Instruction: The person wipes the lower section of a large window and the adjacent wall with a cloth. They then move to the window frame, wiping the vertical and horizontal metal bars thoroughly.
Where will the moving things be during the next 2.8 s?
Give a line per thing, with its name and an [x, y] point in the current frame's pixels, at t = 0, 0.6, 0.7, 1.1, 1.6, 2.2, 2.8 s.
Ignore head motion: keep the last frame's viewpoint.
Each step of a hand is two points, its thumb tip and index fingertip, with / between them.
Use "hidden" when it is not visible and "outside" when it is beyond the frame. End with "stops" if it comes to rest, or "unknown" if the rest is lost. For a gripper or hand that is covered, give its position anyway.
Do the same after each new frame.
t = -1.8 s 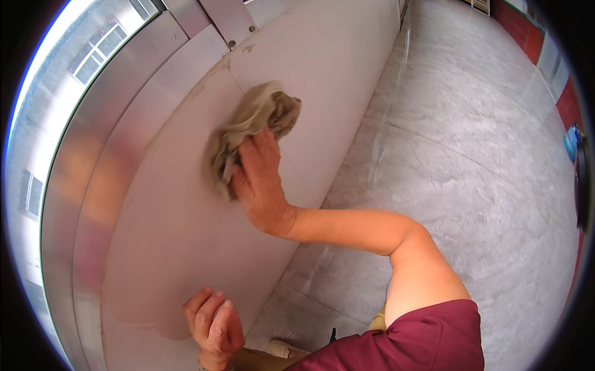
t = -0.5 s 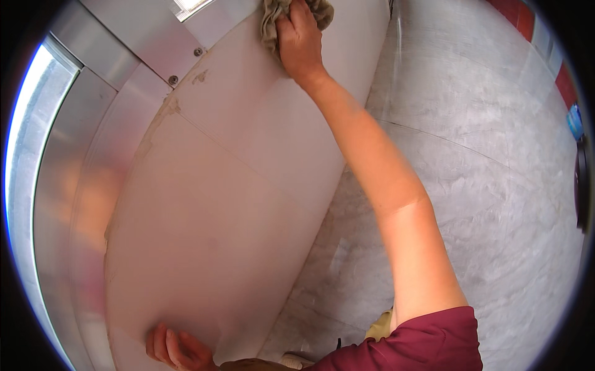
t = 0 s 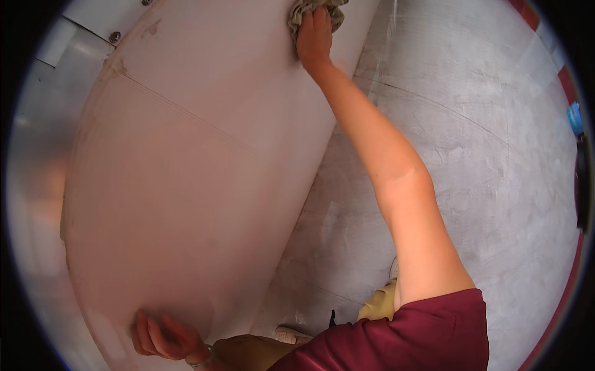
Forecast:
beige cleaning cloth: [314, 13] [325, 149] [323, 154] [316, 136] [244, 181] [204, 286] [209, 266]
left hand: [159, 318]/[146, 318] [164, 318]/[150, 318] [160, 312]/[146, 312] [192, 321]/[182, 322] [224, 305]/[213, 303] [243, 323]/[210, 340] [246, 346]/[216, 360]
right hand: [306, 15]/[310, 8] [322, 146]/[319, 150] [319, 149]/[315, 154] [314, 133]/[311, 136] [248, 221]/[239, 214] [229, 308]/[220, 310] [224, 288]/[221, 293]

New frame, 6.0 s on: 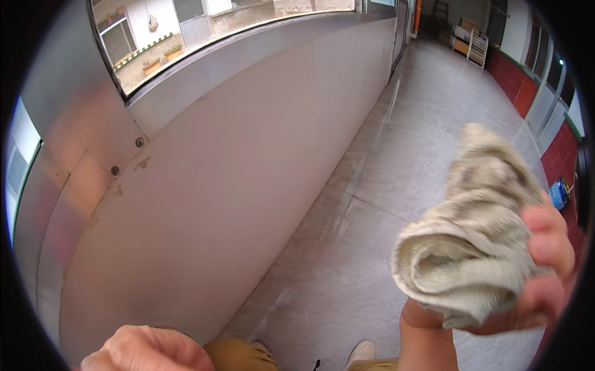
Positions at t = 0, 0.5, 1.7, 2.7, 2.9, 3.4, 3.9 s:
beige cleaning cloth: [470, 237] [142, 120] [230, 46] [190, 158] [169, 214] [219, 118] [316, 113]
right hand: [534, 251]/[554, 204] [159, 125]/[197, 63] [224, 63]/[220, 32] [182, 186]/[172, 160] [162, 244]/[139, 226] [219, 139]/[208, 122] [312, 117]/[321, 104]

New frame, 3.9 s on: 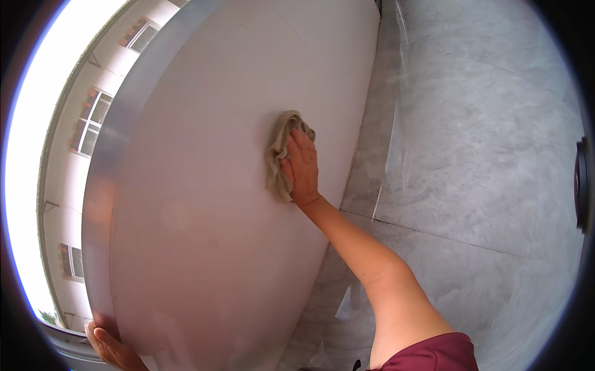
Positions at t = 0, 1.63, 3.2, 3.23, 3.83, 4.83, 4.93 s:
beige cleaning cloth: [286, 151] [263, 186] [317, 98] [310, 104] [274, 175] [317, 27] [317, 27]
left hand: [93, 328]/[101, 322] [225, 268]/[211, 269] [243, 257]/[223, 266] [235, 257]/[217, 266] [215, 260]/[200, 269] [191, 272]/[183, 285] [185, 276]/[177, 290]
right hand: [284, 158]/[287, 136] [256, 211]/[257, 186] [313, 108]/[316, 91] [307, 114]/[311, 97] [283, 186]/[272, 178] [314, 18]/[316, 12] [318, 19]/[320, 14]

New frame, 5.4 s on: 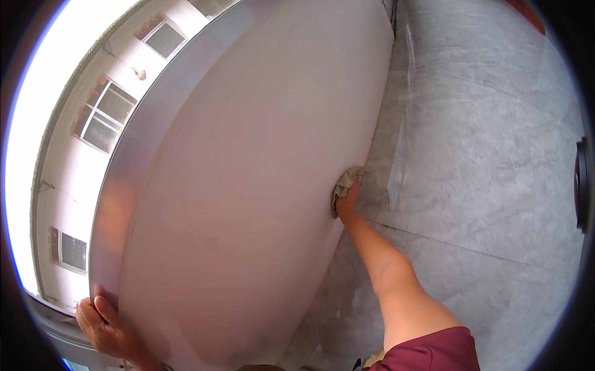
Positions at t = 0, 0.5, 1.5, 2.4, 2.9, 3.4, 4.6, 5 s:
beige cleaning cloth: [346, 187] [328, 192] [254, 257] [342, 222] [250, 187] [178, 288] [154, 106] [299, 5]
left hand: [94, 294]/[96, 297] [107, 297]/[113, 308] [90, 299]/[87, 293] [81, 295]/[93, 298] [74, 296]/[85, 303] [65, 315]/[80, 313] [74, 324]/[85, 322] [77, 326]/[77, 328]
right hand: [341, 188]/[355, 174] [328, 184]/[332, 184] [255, 272]/[255, 270] [336, 224]/[339, 212] [245, 199]/[245, 174] [178, 329]/[165, 326] [151, 128]/[145, 116] [291, 8]/[295, 4]

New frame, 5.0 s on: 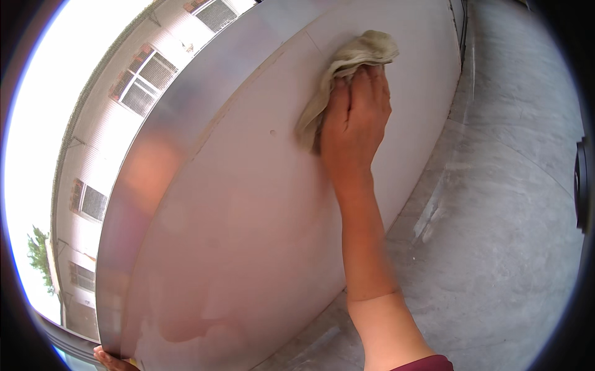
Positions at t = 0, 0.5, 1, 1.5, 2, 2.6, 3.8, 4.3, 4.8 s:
beige cleaning cloth: [342, 79] [268, 109] [163, 294] [167, 269] [258, 122] [248, 130] [163, 273] [355, 155] [397, 209]
right hand: [328, 87]/[338, 73] [246, 131]/[256, 98] [171, 318]/[157, 307] [169, 294]/[167, 290] [270, 127]/[267, 105] [243, 133]/[249, 115] [170, 291]/[161, 282] [347, 167]/[356, 151] [396, 207]/[404, 201]

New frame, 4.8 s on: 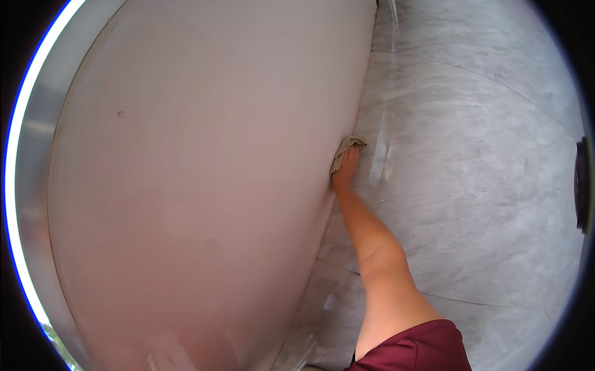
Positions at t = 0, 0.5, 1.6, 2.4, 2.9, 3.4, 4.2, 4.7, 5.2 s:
beige cleaning cloth: [346, 154] [335, 135] outside [112, 196] [333, 87] [342, 135] [106, 128] [151, 355] [108, 336]
right hand: [344, 153]/[350, 144] [334, 128]/[338, 126] outside [129, 224]/[106, 216] [328, 90]/[334, 80] [341, 131]/[341, 132] [97, 166]/[90, 122] outside [124, 351]/[116, 350]

